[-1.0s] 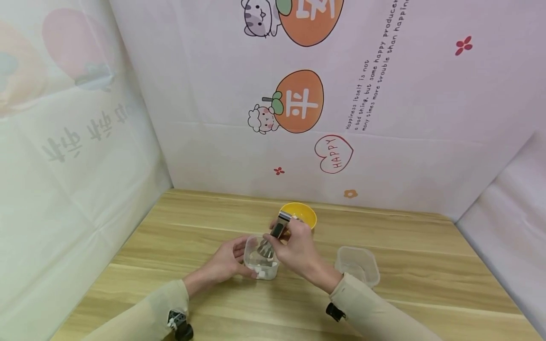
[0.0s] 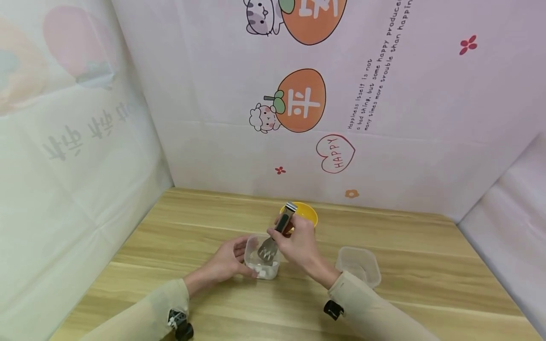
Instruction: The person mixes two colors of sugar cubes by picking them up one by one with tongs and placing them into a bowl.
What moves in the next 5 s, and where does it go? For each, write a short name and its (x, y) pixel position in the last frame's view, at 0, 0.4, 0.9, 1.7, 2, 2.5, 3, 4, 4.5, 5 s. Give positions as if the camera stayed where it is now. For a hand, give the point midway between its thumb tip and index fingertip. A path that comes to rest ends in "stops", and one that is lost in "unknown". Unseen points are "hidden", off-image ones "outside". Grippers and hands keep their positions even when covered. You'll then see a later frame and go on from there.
metal tongs with dark grip: (278, 233) (279, 233) (287, 222) (320, 203) (329, 197) (337, 195) (338, 194) (288, 230) (281, 234) (281, 232)
white sugar cube: hidden hidden (263, 252) (284, 229) (294, 223) (297, 224) (297, 224) hidden hidden hidden
right hand: (277, 229) (278, 229) (288, 218) (323, 195) (334, 189) (342, 188) (342, 188) (290, 223) (282, 230) (283, 228)

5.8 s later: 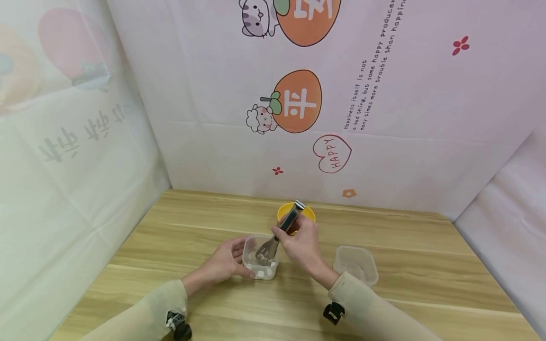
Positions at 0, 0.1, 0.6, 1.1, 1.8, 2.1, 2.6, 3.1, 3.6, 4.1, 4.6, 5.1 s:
metal tongs with dark grip: (281, 232) (281, 232) (289, 222) (305, 208) (324, 194) (326, 194) (324, 196) (308, 203) (283, 227) (274, 235) (277, 231) (280, 230)
white sugar cube: (262, 258) (262, 257) (262, 251) (272, 235) (292, 219) hidden hidden hidden hidden hidden hidden hidden
right hand: (281, 228) (282, 228) (291, 217) (309, 200) (328, 187) (330, 187) (328, 189) (310, 198) (284, 222) (276, 231) (279, 226) (282, 223)

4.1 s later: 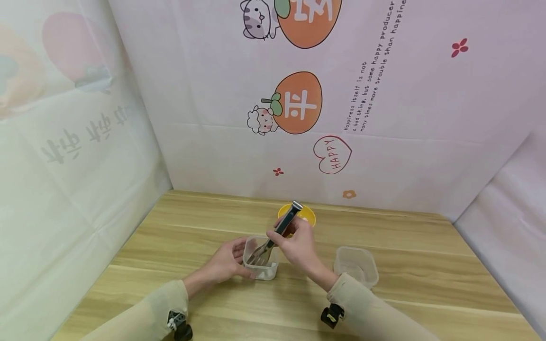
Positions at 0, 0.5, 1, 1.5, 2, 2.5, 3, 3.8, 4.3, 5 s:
metal tongs with dark grip: (275, 235) (278, 231) (281, 230) (279, 232) (282, 229) (289, 220) (309, 203) (328, 192) (327, 191) (286, 216)
white sugar cube: hidden hidden hidden hidden (263, 259) (261, 251) (274, 229) (294, 222) (294, 222) hidden
right hand: (277, 231) (280, 226) (282, 224) (278, 228) (281, 223) (292, 213) (312, 195) (332, 184) (331, 185) (286, 213)

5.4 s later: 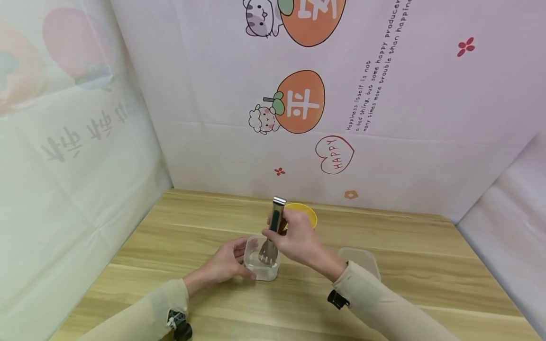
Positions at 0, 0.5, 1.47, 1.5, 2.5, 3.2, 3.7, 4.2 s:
metal tongs with dark grip: (274, 231) (271, 235) (278, 232) (278, 232) (300, 213) (328, 196) (332, 197) (333, 194)
white sugar cube: hidden hidden (266, 262) (266, 262) (268, 243) (295, 221) (295, 222) hidden
right hand: (272, 230) (269, 236) (277, 229) (277, 229) (304, 205) (332, 189) (337, 189) (336, 187)

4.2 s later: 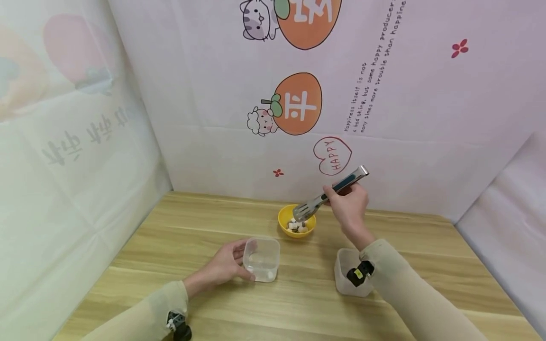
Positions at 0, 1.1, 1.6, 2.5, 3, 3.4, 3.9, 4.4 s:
metal tongs with dark grip: (331, 194) (272, 231) (270, 232) (276, 230) (277, 230) (285, 221) (308, 203) (319, 191)
white sugar cube: hidden hidden hidden (264, 262) (266, 262) (265, 253) (277, 232) (294, 224)
right hand: (334, 187) (271, 230) (269, 233) (274, 226) (276, 225) (286, 217) (311, 194) (322, 185)

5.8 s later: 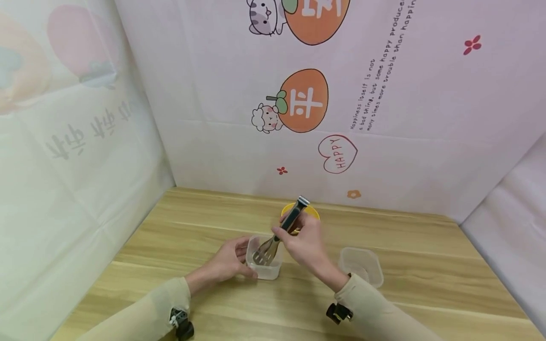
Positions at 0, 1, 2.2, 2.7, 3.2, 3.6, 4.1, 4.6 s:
metal tongs with dark grip: (282, 231) (283, 232) (307, 211) (332, 195) (332, 197) (335, 197) (335, 203) (336, 218)
white sugar cube: hidden (264, 261) (271, 241) (299, 221) (302, 222) hidden hidden hidden
right hand: (282, 226) (282, 229) (310, 204) (334, 187) (336, 190) (339, 190) (338, 196) (338, 208)

